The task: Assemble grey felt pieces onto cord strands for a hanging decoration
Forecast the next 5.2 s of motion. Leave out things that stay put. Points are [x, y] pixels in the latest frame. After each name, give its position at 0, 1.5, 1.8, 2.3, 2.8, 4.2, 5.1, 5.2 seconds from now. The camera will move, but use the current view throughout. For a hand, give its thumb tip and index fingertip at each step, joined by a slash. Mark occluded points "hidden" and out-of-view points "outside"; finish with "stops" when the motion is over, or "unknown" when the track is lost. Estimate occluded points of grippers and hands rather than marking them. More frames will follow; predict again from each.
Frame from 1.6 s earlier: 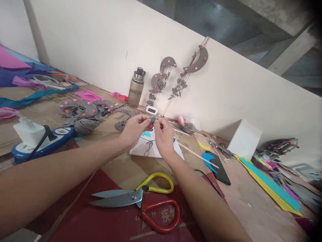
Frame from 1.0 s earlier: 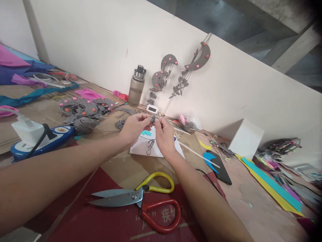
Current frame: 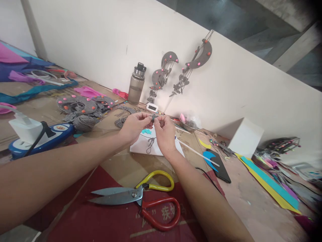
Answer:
grey felt piece on a cord: [153, 118] [153, 120] [151, 120] [155, 120] [150, 118] [139, 102] [145, 109] [146, 110]
blue hot glue gun: [175, 138] [175, 138] [175, 138] [175, 138] [175, 138] [175, 138] [175, 116] [170, 119]
left hand: [154, 119]/[153, 120] [151, 124]/[152, 124] [150, 122]/[151, 122] [156, 123]/[154, 122] [148, 121]/[148, 120] [138, 104]/[138, 104] [146, 108]/[143, 112] [146, 110]/[144, 113]
right hand: [156, 119]/[156, 121] [155, 121]/[154, 120] [155, 122]/[154, 117] [158, 120]/[157, 122] [153, 123]/[154, 119] [172, 133]/[170, 135] [170, 127]/[173, 120] [166, 129]/[170, 121]

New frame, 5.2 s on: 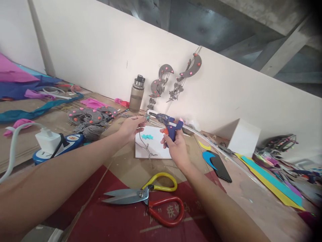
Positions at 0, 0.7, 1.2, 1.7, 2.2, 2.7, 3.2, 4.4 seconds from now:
grey felt piece on a cord: [147, 118] [150, 121] [150, 121] [149, 120] [151, 121] [152, 123] stops
blue hot glue gun: [170, 124] [168, 129] [167, 130] [170, 129] [171, 137] [176, 141] stops
left hand: [148, 117]/[146, 120] [152, 123]/[149, 123] [152, 123]/[148, 123] [150, 121]/[147, 122] [151, 124]/[148, 123] [151, 126]/[150, 122] [155, 127]/[152, 125] [152, 128]/[152, 128]
right hand: [167, 134]/[169, 126] [164, 138]/[165, 132] [164, 138]/[165, 132] [167, 136]/[168, 134] [171, 140]/[174, 145] [150, 128]/[157, 125] [159, 125]/[157, 126] [157, 126]/[157, 129]

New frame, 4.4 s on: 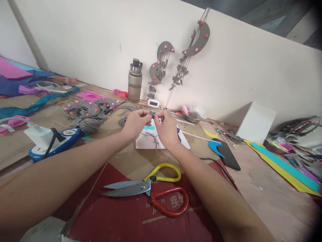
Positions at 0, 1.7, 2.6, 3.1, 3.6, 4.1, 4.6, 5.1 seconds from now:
grey felt piece on a cord: [153, 114] [129, 102] [134, 100] [136, 102] [135, 105] [139, 106] [142, 105] [143, 106]
blue hot glue gun: [178, 132] hidden hidden hidden hidden [163, 111] [162, 114] [162, 114]
left hand: [152, 118]/[151, 118] [129, 103]/[128, 104] [136, 100]/[135, 102] [137, 102]/[136, 103] [138, 104]/[135, 107] [141, 105]/[138, 109] [143, 104]/[140, 107] [145, 105]/[142, 110]
right hand: [156, 116]/[157, 119] [153, 112]/[150, 117] [154, 125]/[154, 132] unknown

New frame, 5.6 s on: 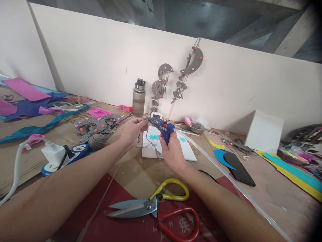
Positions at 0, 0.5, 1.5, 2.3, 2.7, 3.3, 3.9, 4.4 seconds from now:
grey felt piece on a cord: [147, 120] [147, 121] [147, 119] [159, 127] [160, 129] stops
blue hot glue gun: [165, 128] [165, 128] [175, 135] [185, 141] stops
left hand: [149, 120]/[146, 124] [149, 120]/[146, 124] [148, 121]/[145, 122] [158, 130]/[156, 129] [161, 130]/[159, 130] stops
right hand: [161, 137]/[163, 131] [161, 137]/[162, 131] [173, 137]/[176, 142] [156, 136]/[163, 132] [163, 132]/[162, 136] [164, 132]/[164, 138] [165, 132]/[165, 133] [164, 131]/[164, 134]

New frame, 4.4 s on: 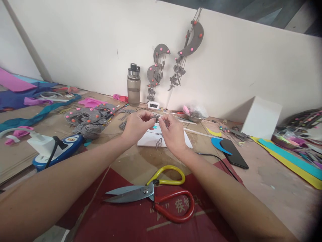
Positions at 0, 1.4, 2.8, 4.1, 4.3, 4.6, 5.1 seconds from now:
grey felt piece on a cord: [156, 118] [158, 123] [149, 124] [148, 124] [148, 124] stops
left hand: [157, 120]/[155, 120] [158, 126]/[157, 128] [151, 125]/[148, 127] [149, 124]/[146, 125] [150, 123]/[146, 125] stops
right hand: [160, 119]/[160, 122] [161, 125]/[159, 126] [153, 137]/[152, 127] [154, 136]/[152, 129] [154, 136]/[152, 129] [155, 137]/[151, 131] [155, 133]/[152, 129]

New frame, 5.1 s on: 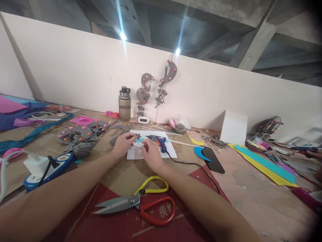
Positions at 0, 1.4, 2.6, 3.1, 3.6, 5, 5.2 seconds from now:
grey felt piece on a cord: [137, 136] [132, 129] [130, 132] [131, 132] [130, 131] [133, 132] [135, 133]
blue hot glue gun: [160, 142] [156, 139] [147, 132] [146, 132] [146, 132] [156, 136] [154, 139]
left hand: [138, 137]/[136, 138] [133, 130]/[132, 133] [131, 133]/[129, 134] [133, 134]/[130, 135] [132, 134]/[130, 135] [134, 136]/[131, 137] [135, 137]/[133, 137]
right hand: [142, 147]/[140, 143] [159, 144]/[163, 143] [146, 141]/[147, 136] [146, 141]/[147, 136] [146, 141]/[147, 136] [157, 139]/[160, 143] [157, 140]/[160, 142]

